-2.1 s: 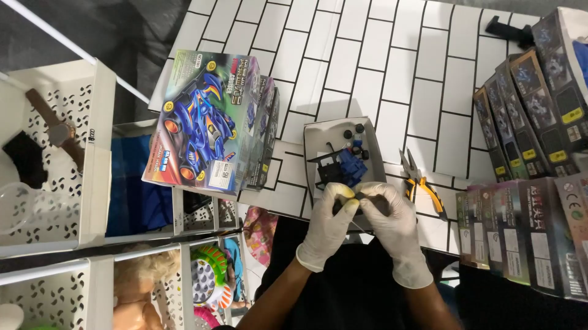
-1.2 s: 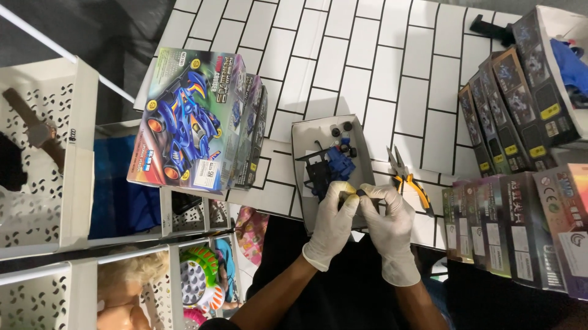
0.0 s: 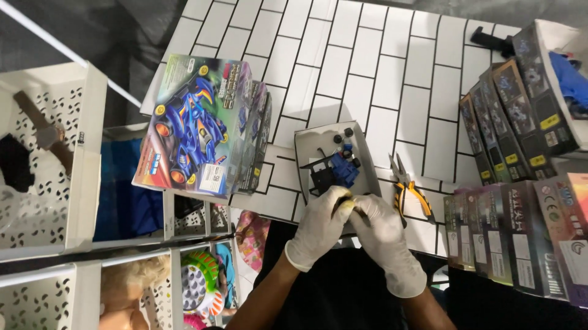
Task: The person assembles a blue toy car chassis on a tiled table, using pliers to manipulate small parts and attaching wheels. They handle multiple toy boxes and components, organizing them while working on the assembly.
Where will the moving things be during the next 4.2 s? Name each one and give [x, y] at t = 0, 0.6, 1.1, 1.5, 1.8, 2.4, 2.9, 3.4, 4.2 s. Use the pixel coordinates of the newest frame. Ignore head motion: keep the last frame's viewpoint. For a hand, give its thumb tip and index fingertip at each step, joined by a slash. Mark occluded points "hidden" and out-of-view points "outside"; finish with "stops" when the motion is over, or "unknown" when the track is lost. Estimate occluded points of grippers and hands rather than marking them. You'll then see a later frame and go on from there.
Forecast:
black toy car chassis: [322, 175] [322, 175] [322, 175] [322, 175] [322, 175] [322, 175] [332, 176] [337, 205] [325, 219]
small black toy wheel: [344, 201] [329, 194] [349, 204] [357, 205] [364, 202] [350, 207] hidden hidden hidden
left hand: [353, 201]/[350, 194] [336, 198]/[332, 182] [346, 208]/[340, 201] [359, 206]/[350, 201] [362, 208]/[358, 204] [315, 169]/[309, 153] [320, 170]/[308, 162] [287, 204]/[317, 185] [329, 214]/[345, 192]
right hand: [345, 211]/[348, 208] [358, 198]/[367, 181] [347, 204]/[349, 201] [355, 201]/[361, 200] [365, 205]/[373, 204] [370, 192]/[361, 185] [360, 198]/[363, 180] [371, 183]/[376, 176] [351, 181]/[350, 166]

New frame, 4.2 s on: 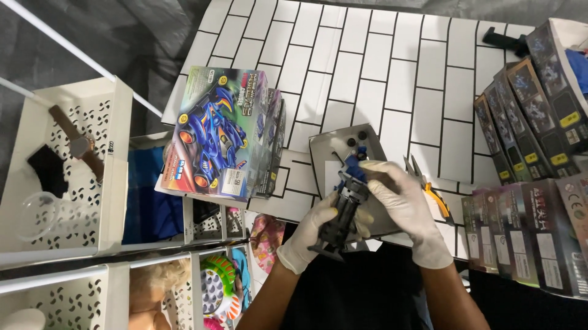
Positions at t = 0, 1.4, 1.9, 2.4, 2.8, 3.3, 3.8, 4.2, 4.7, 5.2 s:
black toy car chassis: [343, 216] [354, 193] [346, 194] [345, 192] [345, 190] [354, 186] [341, 194] stops
white cardboard parts tray: [352, 179] [352, 179] [352, 179] [352, 179] [352, 179] [352, 179] [352, 179] [352, 179] [363, 180] [365, 175]
left hand: [344, 214]/[359, 192] [350, 203]/[343, 172] [346, 203]/[339, 169] [355, 205]/[348, 166] [341, 189]/[326, 162] [329, 194]/[317, 177] [334, 204]/[321, 179] [329, 198]/[314, 185] [325, 187]/[322, 183] [315, 179]/[312, 175]
right hand: [364, 182]/[363, 168] [343, 185]/[341, 186] [363, 185]/[361, 181] [354, 189]/[354, 187] [369, 193]/[373, 184] [365, 197]/[364, 185] [380, 197]/[381, 173] [384, 192]/[387, 185] [389, 188]/[393, 183] [401, 182]/[403, 180]

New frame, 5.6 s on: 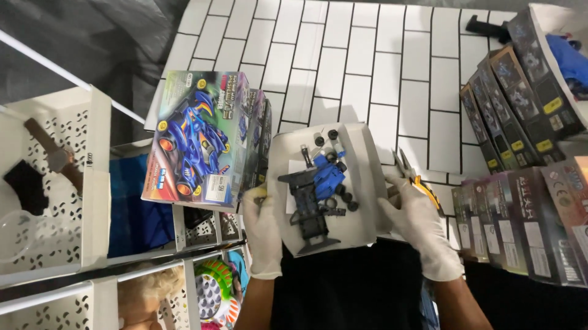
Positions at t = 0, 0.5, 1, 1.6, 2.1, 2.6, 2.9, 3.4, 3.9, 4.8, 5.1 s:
white cardboard parts tray: [323, 190] [339, 197] [311, 204] [338, 222] [344, 232] [348, 235] [350, 235] hidden hidden hidden hidden
box lid with white race car picture: [379, 179] [389, 142] [349, 165] [341, 162] [346, 167] [344, 174] [347, 174] [347, 174] [339, 166] stops
left hand: [272, 200]/[268, 196] [291, 197]/[287, 190] [299, 179]/[295, 168] [301, 191]/[293, 174] [328, 240]/[332, 203] [328, 235]/[330, 210] [330, 236]/[333, 217] [327, 233]/[334, 215] [327, 235]/[324, 208] [367, 204]/[382, 191] [366, 227]/[368, 191]
right hand: [375, 203]/[382, 179] [406, 172]/[411, 153] [379, 226]/[388, 171] [383, 213]/[383, 200] [365, 229]/[377, 189] [367, 231]/[379, 195] [366, 219]/[388, 192] [373, 225]/[401, 190] [364, 219]/[381, 199] [364, 213]/[368, 208] [378, 223]/[386, 204]

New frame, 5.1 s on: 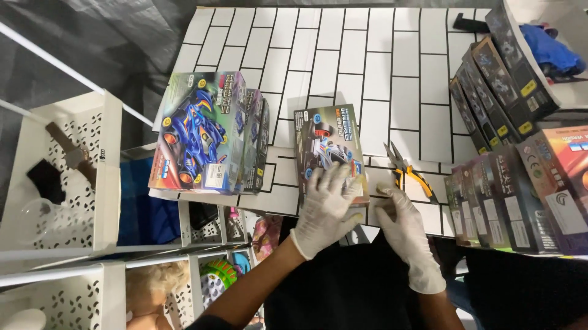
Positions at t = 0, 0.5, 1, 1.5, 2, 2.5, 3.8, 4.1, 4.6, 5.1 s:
box lid with white race car picture: [331, 157] [329, 157] [303, 136] [180, 131] [183, 124] stops
gray cardboard tray with sticker sheet: [544, 57] [544, 57] [544, 57] [544, 57] [544, 57] [551, 65] [334, 171] [329, 169] stops
blue toy car with red rollers: [552, 51] [552, 51] [552, 51] [552, 51] [552, 51] [552, 51] [552, 51] [338, 168] [334, 168] [327, 177]
small red roller: hidden hidden hidden hidden hidden hidden [347, 125] [348, 134] [334, 133] [330, 139]
left hand: [360, 213]/[361, 177] [319, 185]/[292, 168] [273, 192]/[250, 161] [141, 169]/[131, 151] [123, 194]/[132, 180] [559, 57]/[529, 41] [296, 192]/[293, 166] [304, 195]/[296, 172] [317, 196]/[308, 176] [326, 175]/[306, 152]
right hand: [374, 212]/[381, 194] [361, 200]/[365, 179] [357, 205]/[359, 180] [346, 206]/[336, 193] [375, 200]/[369, 191] [402, 190]/[399, 183] [398, 184]/[398, 173] [337, 189]/[347, 157] [329, 189]/[339, 151] [315, 206]/[331, 173]

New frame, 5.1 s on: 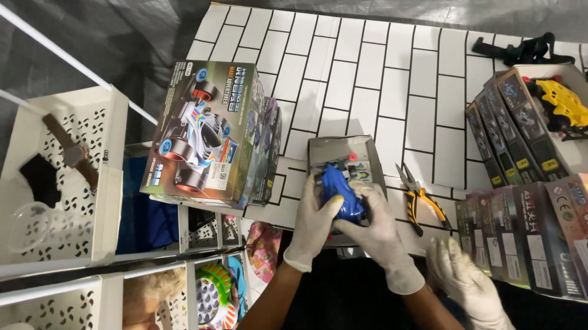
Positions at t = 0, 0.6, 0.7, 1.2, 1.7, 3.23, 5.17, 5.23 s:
gray cardboard tray with sticker sheet: [346, 179] [346, 179] [346, 179] [346, 179] [348, 191] stops
blue toy car with red rollers: [341, 193] [329, 209] [327, 210] [320, 184] [324, 178] [355, 193] stops
left hand: [347, 195]/[325, 167] [342, 209]/[320, 181] [337, 208]/[319, 183] [324, 174]/[304, 159] [328, 168]/[309, 153] [362, 185]/[332, 153] outside outside
right hand: [331, 225]/[351, 192] [342, 179]/[348, 172] [345, 179]/[344, 175] [349, 203]/[355, 193] [351, 205]/[351, 204] [388, 199]/[397, 179] [399, 259]/[405, 243] [406, 247]/[412, 231]

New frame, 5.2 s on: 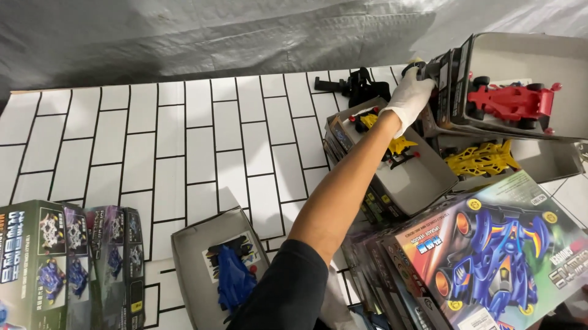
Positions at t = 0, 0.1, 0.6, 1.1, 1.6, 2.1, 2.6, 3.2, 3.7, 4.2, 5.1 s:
blue toy car with red rollers: [233, 279] [233, 279] [233, 279] [233, 279] [233, 279] [233, 279] [233, 279] [233, 279] [230, 270] [228, 276] [211, 286]
stack of open boxes with red toy car: [514, 93] [515, 94] [526, 91] [520, 71] [334, 106] [241, 151] [212, 146] [207, 146] [205, 155] stops
left hand: [436, 84]/[432, 79] [431, 82]/[427, 76] [410, 77]/[407, 69] [393, 63]/[391, 55] [219, 116]/[228, 107] [154, 167]/[155, 148] [130, 141]/[154, 138] [141, 170]/[147, 163] [255, 295]/[216, 265] [246, 297]/[193, 267] [204, 287]/[175, 270]
right hand: [308, 319]/[309, 298] [309, 307]/[311, 285] [335, 303]/[335, 291] unknown

